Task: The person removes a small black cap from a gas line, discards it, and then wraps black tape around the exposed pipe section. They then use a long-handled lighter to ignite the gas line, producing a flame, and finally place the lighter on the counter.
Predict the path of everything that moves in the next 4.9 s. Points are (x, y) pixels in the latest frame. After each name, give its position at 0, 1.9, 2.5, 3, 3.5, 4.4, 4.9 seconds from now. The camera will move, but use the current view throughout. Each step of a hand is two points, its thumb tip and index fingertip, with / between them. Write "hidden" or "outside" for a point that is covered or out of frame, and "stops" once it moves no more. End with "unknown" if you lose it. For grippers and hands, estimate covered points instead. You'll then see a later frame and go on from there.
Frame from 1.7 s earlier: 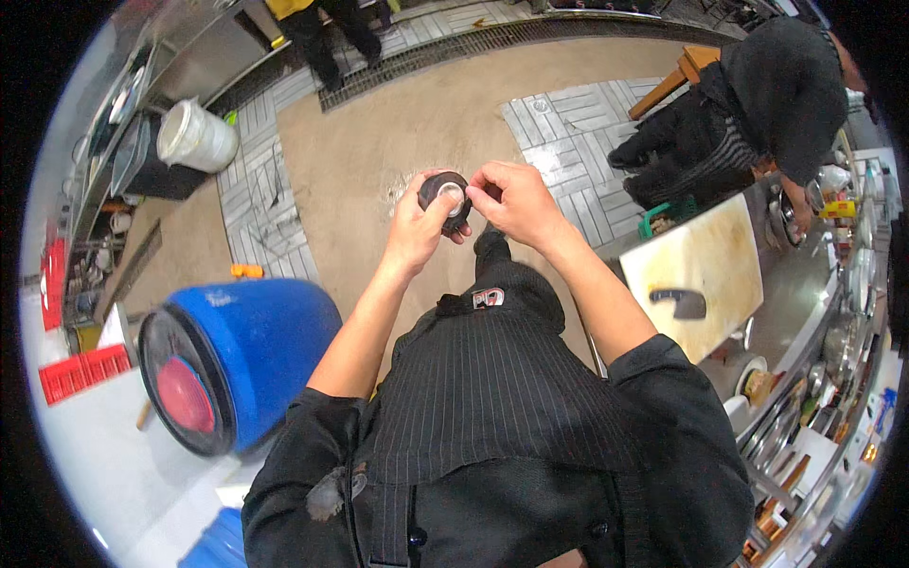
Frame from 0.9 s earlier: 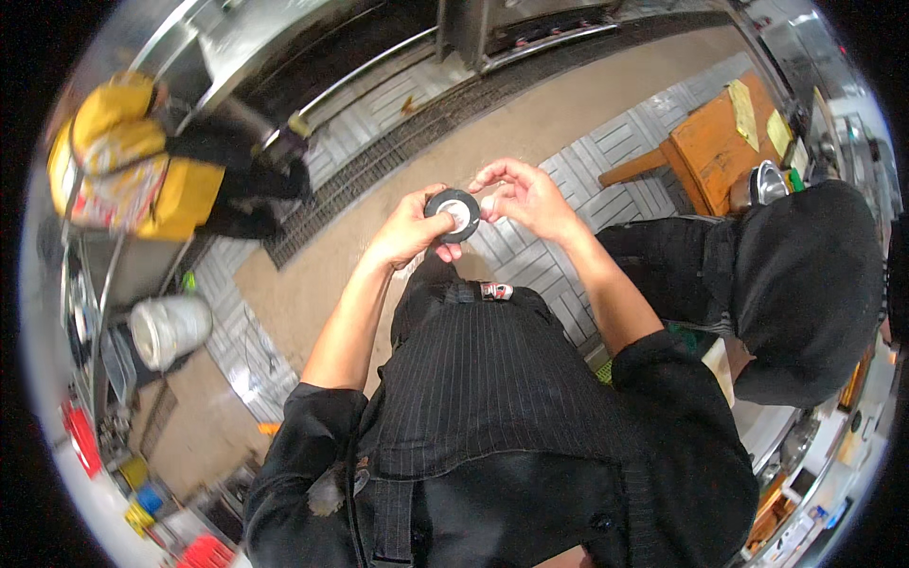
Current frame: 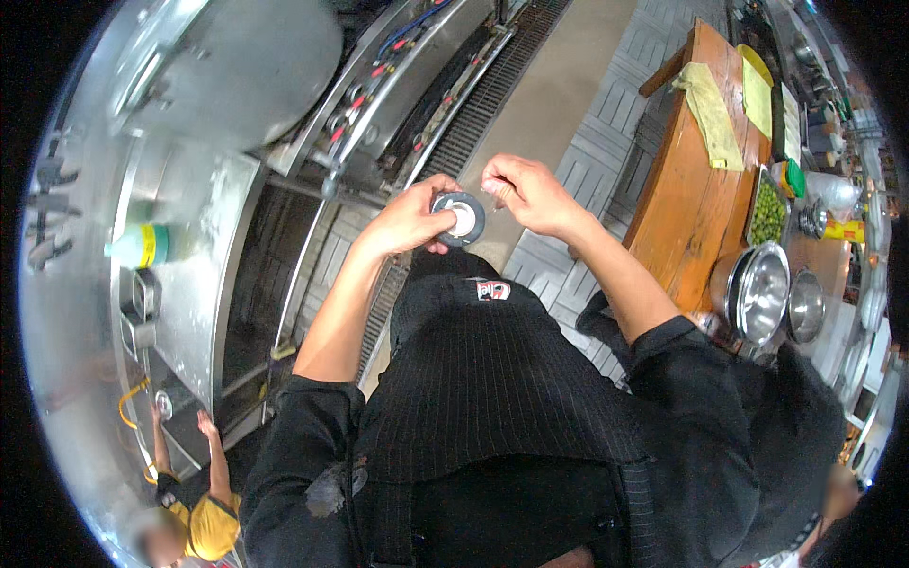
black electrical tape roll: (459, 219) outside (757, 30) (762, 54) stops
clear plastic wrapper: (493, 192) outside (764, 41) (765, 63) (763, 64) (754, 69) (755, 69)
left hand: (456, 217)/(461, 200) outside (758, 29)/(759, 36) (764, 53)/(764, 60) (762, 61)/(762, 67) (768, 57)/(768, 66) (757, 54)/(764, 69)
right hand: (484, 188)/(489, 183) outside (761, 36)/(760, 40) (764, 58)/(762, 61) (764, 62)/(761, 62) (757, 72)/(756, 74) (764, 59)/(762, 61)

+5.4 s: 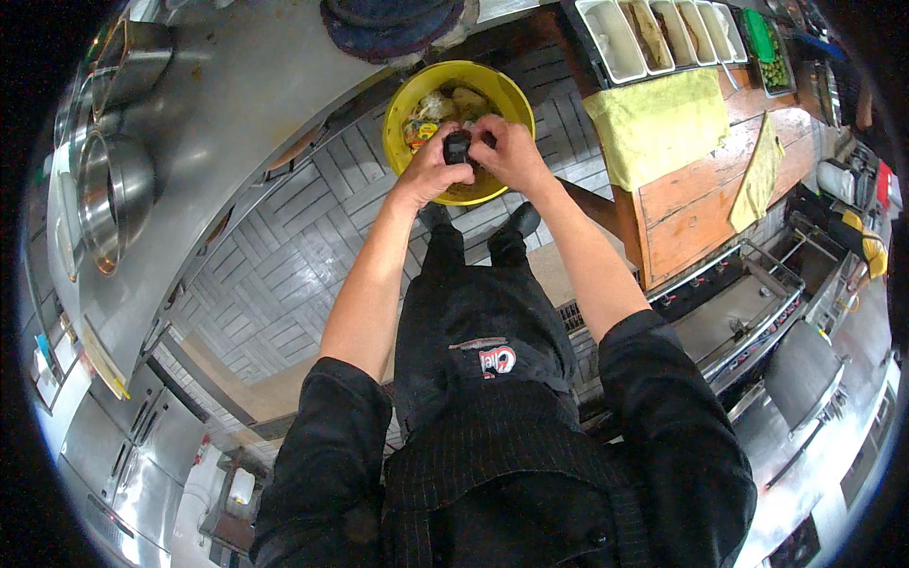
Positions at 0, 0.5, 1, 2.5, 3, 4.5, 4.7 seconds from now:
round white paper label: hidden (451, 152) (452, 148) hidden (476, 147) (474, 158) (473, 165)
left hand: (469, 178)/(471, 127) (448, 152)/(461, 128) (453, 147)/(447, 133) (460, 144)/(445, 120) (438, 131)/(439, 124) (465, 145)/(454, 134) (463, 149)/(453, 134)
right hand: (477, 144)/(479, 138) (493, 132)/(496, 132) (460, 138)/(463, 129) (463, 131)/(464, 116) (480, 137)/(472, 120) (476, 137)/(480, 133) (482, 139)/(482, 132)

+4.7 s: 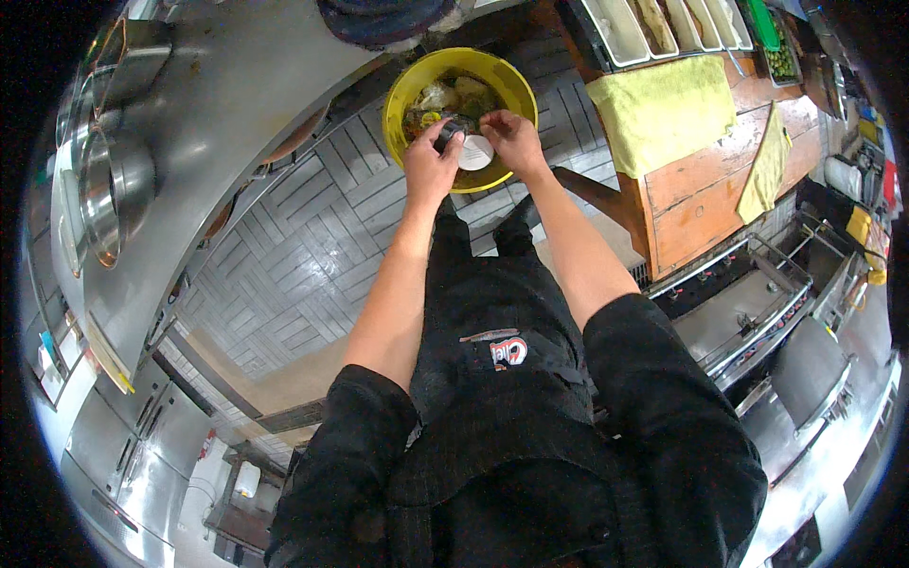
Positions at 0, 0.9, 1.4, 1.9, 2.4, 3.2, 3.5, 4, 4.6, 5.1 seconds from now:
black electrical tape roll: (447, 135) (467, 145) (425, 129) (414, 119) (449, 134) (596, 180) (726, 344) (729, 427) (764, 393) (776, 385)
clear plastic wrapper: hidden hidden (481, 130) (508, 137) hidden hidden hidden hidden hidden hidden
round white paper label: (474, 152) (476, 163) (442, 114) (434, 91) hidden hidden hidden hidden hidden hidden
left hand: (463, 136)/(453, 121) (470, 153)/(467, 125) (420, 131)/(413, 120) (412, 122)/(400, 114) (442, 133)/(436, 119) (553, 140)/(576, 125) (731, 313)/(737, 295) (743, 403)/(732, 414) (776, 380)/(763, 383) (785, 378)/(773, 378)
right hand: (483, 126)/(484, 119) (487, 140)/(489, 124) (509, 129)/(514, 125) (521, 133)/(523, 130) (474, 129)/(474, 118) (609, 211)/(617, 178) (718, 379)/(746, 364) (722, 443)/(734, 439) (762, 404)/(768, 398) (775, 391)/(778, 386)

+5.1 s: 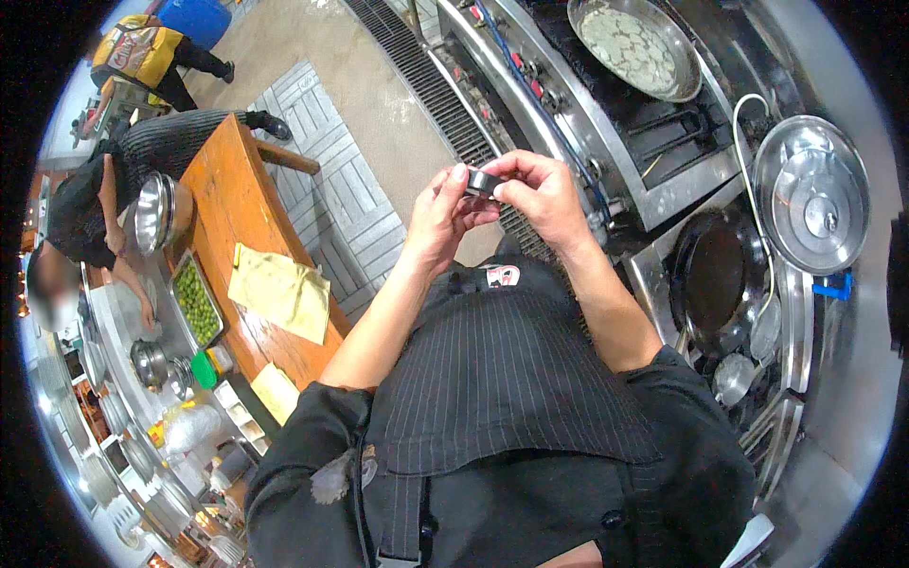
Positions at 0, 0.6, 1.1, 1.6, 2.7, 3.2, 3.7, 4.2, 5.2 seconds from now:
black electrical tape roll: (481, 183) (457, 74) (438, 54) (455, 66) (448, 75) (458, 65) stops
left hand: (452, 166)/(480, 177) (437, 55)/(466, 77) (428, 32)/(452, 49) (431, 44)/(468, 69) (425, 61)/(449, 73) (460, 105)/(453, 81) (470, 104)/(459, 84) (471, 102)/(460, 81) (471, 103)/(465, 80)
right hand: (494, 185)/(484, 174) (463, 71)/(458, 65) (450, 53)/(439, 42) (469, 71)/(460, 55) (469, 73)/(470, 58) (478, 68)/(471, 69) (483, 70)/(478, 70) (491, 73)/(485, 72) (496, 80)/(493, 76)

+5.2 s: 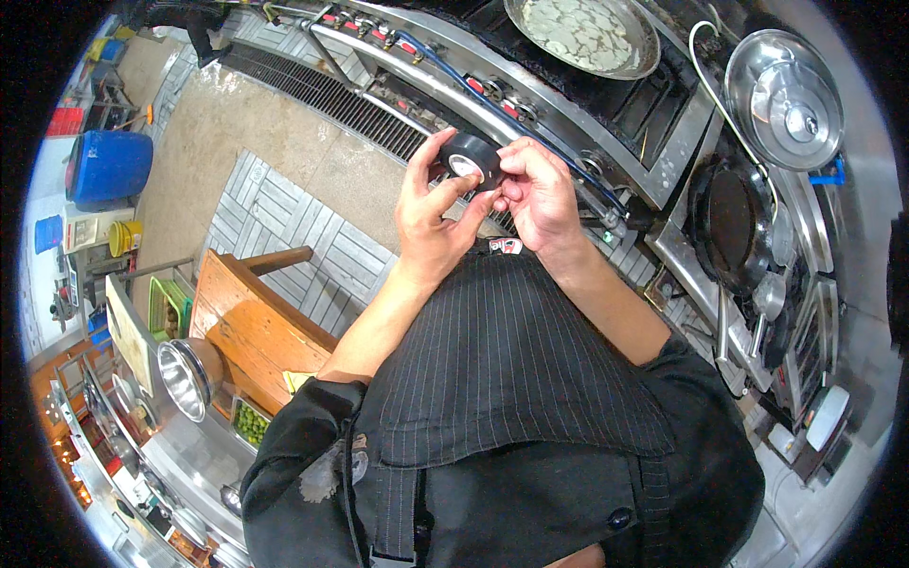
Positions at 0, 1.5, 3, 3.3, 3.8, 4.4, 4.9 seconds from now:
black electrical tape roll: (470, 162) (469, 167) (455, 156) (445, 147) (475, 164) (451, 146) (442, 141)
left hand: (493, 196)/(481, 177) (489, 199)/(474, 183) (478, 184)/(458, 167) (464, 172)/(445, 169) (483, 160)/(469, 167) (468, 131)/(471, 140) (460, 119)/(463, 127)
right hand: (508, 161)/(504, 158) (509, 171)/(506, 159) (492, 154)/(496, 152) (479, 143)/(483, 144) (500, 139)/(505, 139) (498, 113)/(497, 117) (475, 106)/(481, 111)

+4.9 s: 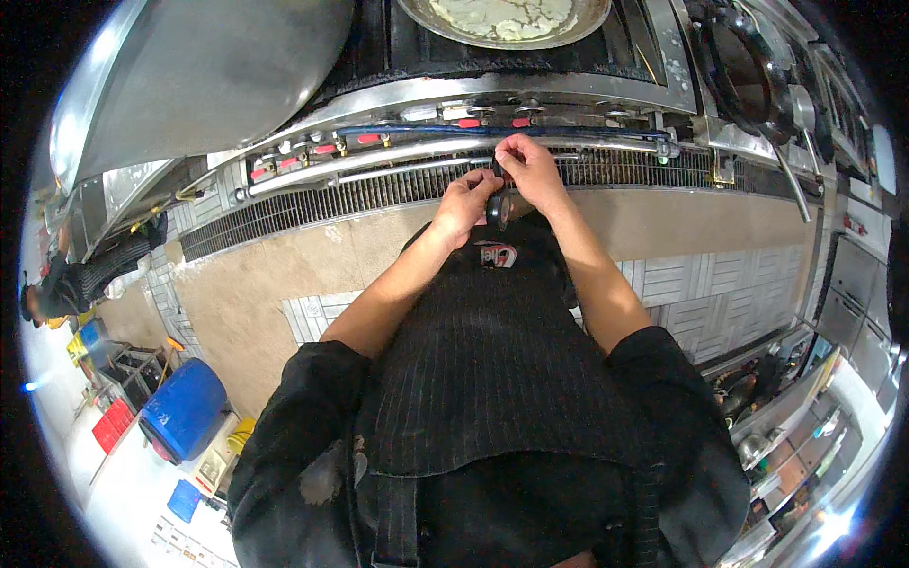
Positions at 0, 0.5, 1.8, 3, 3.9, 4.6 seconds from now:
black electrical tape roll: (497, 209) (490, 210) (479, 186) (468, 145) (463, 136) (470, 94)
left hand: (496, 178)/(502, 181) (488, 182)/(487, 182) (448, 145)/(450, 129) (466, 127)/(450, 128) (467, 134)/(453, 130) (467, 138)/(455, 134)
right hand: (495, 153)/(499, 149) (490, 188)/(487, 189) (481, 154)/(472, 165) (464, 129)/(461, 137) (453, 124)/(464, 126) (458, 99)/(475, 88)

